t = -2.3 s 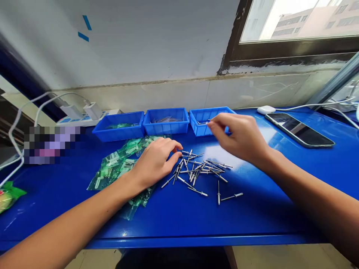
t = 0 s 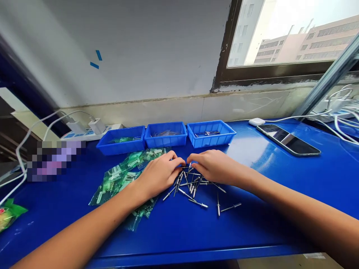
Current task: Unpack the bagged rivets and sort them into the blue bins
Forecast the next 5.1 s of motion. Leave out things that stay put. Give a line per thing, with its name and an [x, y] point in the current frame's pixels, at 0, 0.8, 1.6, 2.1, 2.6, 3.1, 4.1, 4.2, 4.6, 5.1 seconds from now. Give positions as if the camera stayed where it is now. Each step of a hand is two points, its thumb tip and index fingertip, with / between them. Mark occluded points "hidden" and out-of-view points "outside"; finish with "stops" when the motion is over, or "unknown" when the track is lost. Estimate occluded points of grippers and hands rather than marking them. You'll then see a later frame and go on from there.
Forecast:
silver blind rivet: hidden hidden hidden hidden [187, 165] [186, 161] [185, 160] [185, 161] [207, 131] hidden
left hand: [181, 169]/[186, 167] [181, 171]/[178, 175] [182, 171]/[179, 173] [184, 170]/[182, 168] [183, 168]/[181, 169] [181, 164]/[180, 164] [179, 164]/[178, 166] [180, 164]/[179, 166] [183, 168]/[183, 159] [183, 172]/[186, 163]
right hand: [195, 165]/[188, 165] [199, 163]/[196, 167] [199, 168]/[198, 172] [201, 166]/[197, 168] [196, 164]/[194, 164] [195, 159]/[195, 164] [194, 162]/[191, 161] [194, 161]/[192, 163] [214, 133]/[210, 133] [200, 172]/[199, 173]

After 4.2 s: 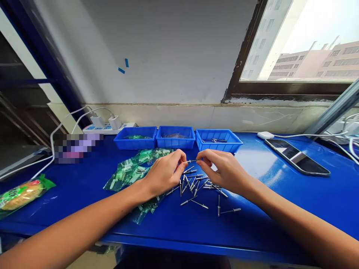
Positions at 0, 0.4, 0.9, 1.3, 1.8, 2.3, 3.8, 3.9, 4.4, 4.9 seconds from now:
silver blind rivet: [191, 161] [214, 137] hidden hidden hidden hidden hidden hidden hidden hidden
silver blind rivet: hidden hidden hidden hidden hidden [191, 178] [193, 168] [193, 167] [191, 164] [191, 162]
left hand: [186, 163]/[185, 165] [189, 167]/[189, 159] [189, 171]/[191, 163] [191, 180]/[192, 181] [196, 193]/[190, 183] [189, 181]/[186, 179] [189, 170]/[188, 168] [188, 171]/[188, 169] [187, 165]/[185, 168] [187, 165]/[187, 162]
right hand: [200, 162]/[198, 163] [221, 139]/[217, 139] [204, 173]/[203, 174] [201, 186]/[203, 190] [201, 187]/[199, 188] [199, 182]/[202, 185] [200, 166]/[199, 171] stops

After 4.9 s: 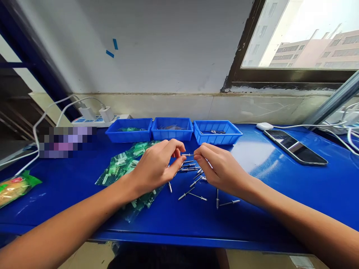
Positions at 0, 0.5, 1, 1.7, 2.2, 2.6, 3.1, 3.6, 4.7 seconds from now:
silver blind rivet: [188, 155] [188, 156] [202, 137] hidden hidden hidden hidden hidden hidden
silver blind rivet: hidden hidden hidden [184, 160] [188, 155] [187, 154] [189, 154] hidden hidden
left hand: [184, 158]/[183, 154] [183, 157]/[181, 160] [188, 171]/[185, 166] [182, 160]/[179, 162] [184, 160]/[182, 158] [181, 156]/[178, 158] [182, 154]/[179, 159] [185, 164]/[187, 156] [187, 170]/[190, 160]
right hand: [197, 157]/[196, 164] [197, 157]/[194, 157] [210, 138]/[210, 144] [193, 161]/[193, 160] [197, 152]/[196, 157] [197, 153]/[196, 157] [199, 152]/[197, 156] [226, 126]/[225, 124] [224, 164]/[210, 164]

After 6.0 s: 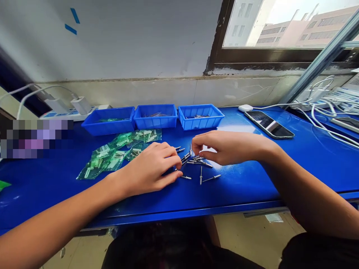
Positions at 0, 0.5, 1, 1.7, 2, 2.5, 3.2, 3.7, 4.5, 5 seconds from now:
silver blind rivet: [186, 177] [186, 177] [180, 166] [174, 153] [174, 152] [173, 149] hidden hidden hidden hidden
left hand: [181, 172]/[177, 171] [170, 155]/[169, 154] [175, 160]/[175, 159] [170, 156]/[168, 159] [170, 155]/[167, 161] [167, 146]/[165, 150] [154, 150]/[151, 154] [154, 158]/[153, 157] [155, 151]/[152, 154] [166, 155]/[166, 157]
right hand: [204, 155]/[198, 159] [190, 183]/[193, 178] [190, 160]/[194, 168] [178, 156]/[179, 158] [180, 152]/[179, 153] [177, 149]/[178, 150] [206, 113]/[209, 109] [179, 148]/[178, 140] [177, 152]/[174, 144] [175, 151]/[175, 155]

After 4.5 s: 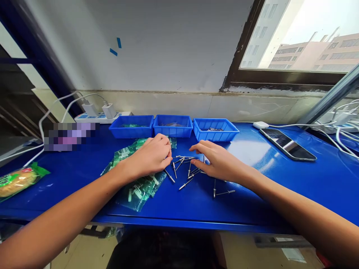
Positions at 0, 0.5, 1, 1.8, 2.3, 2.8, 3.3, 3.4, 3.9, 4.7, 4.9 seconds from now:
silver blind rivet: [170, 176] [170, 176] [170, 176] [170, 176] [170, 176] [170, 176] [170, 176] [170, 176] [170, 176] [170, 176] [163, 172]
left hand: [171, 157]/[168, 160] [183, 163]/[182, 164] [181, 161]/[181, 162] [165, 154]/[163, 155] [171, 157]/[167, 161] [174, 159]/[171, 162] [178, 169]/[171, 167] [177, 168]/[170, 168] [176, 164]/[171, 167] [161, 166]/[162, 171] [159, 171]/[161, 174]
right hand: [192, 161]/[189, 153] [192, 160]/[191, 163] [189, 160]/[189, 161] [200, 144]/[199, 142] [193, 156]/[191, 155] [188, 161]/[186, 160] [189, 165]/[187, 163] [189, 165]/[187, 163] [189, 167]/[185, 165] [193, 157]/[193, 163] [192, 158]/[192, 162]

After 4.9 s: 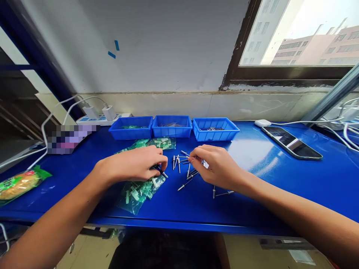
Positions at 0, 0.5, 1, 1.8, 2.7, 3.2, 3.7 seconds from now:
silver blind rivet: [162, 173] [174, 164] [186, 153] [187, 154] hidden hidden hidden
green plastic bag of rivets: [133, 197] [127, 207] [128, 208] [128, 208] [128, 208] hidden hidden
left hand: [158, 172]/[160, 175] [173, 165]/[170, 168] [180, 155]/[179, 153] [178, 155]/[182, 155] [182, 198]/[190, 180] [194, 172]/[189, 168] [180, 181]/[176, 185]
right hand: [190, 159]/[191, 163] [191, 157]/[192, 163] [193, 156]/[193, 161] [193, 155]/[190, 157] [206, 151]/[201, 152] [210, 159]/[210, 165] [203, 159]/[204, 162]

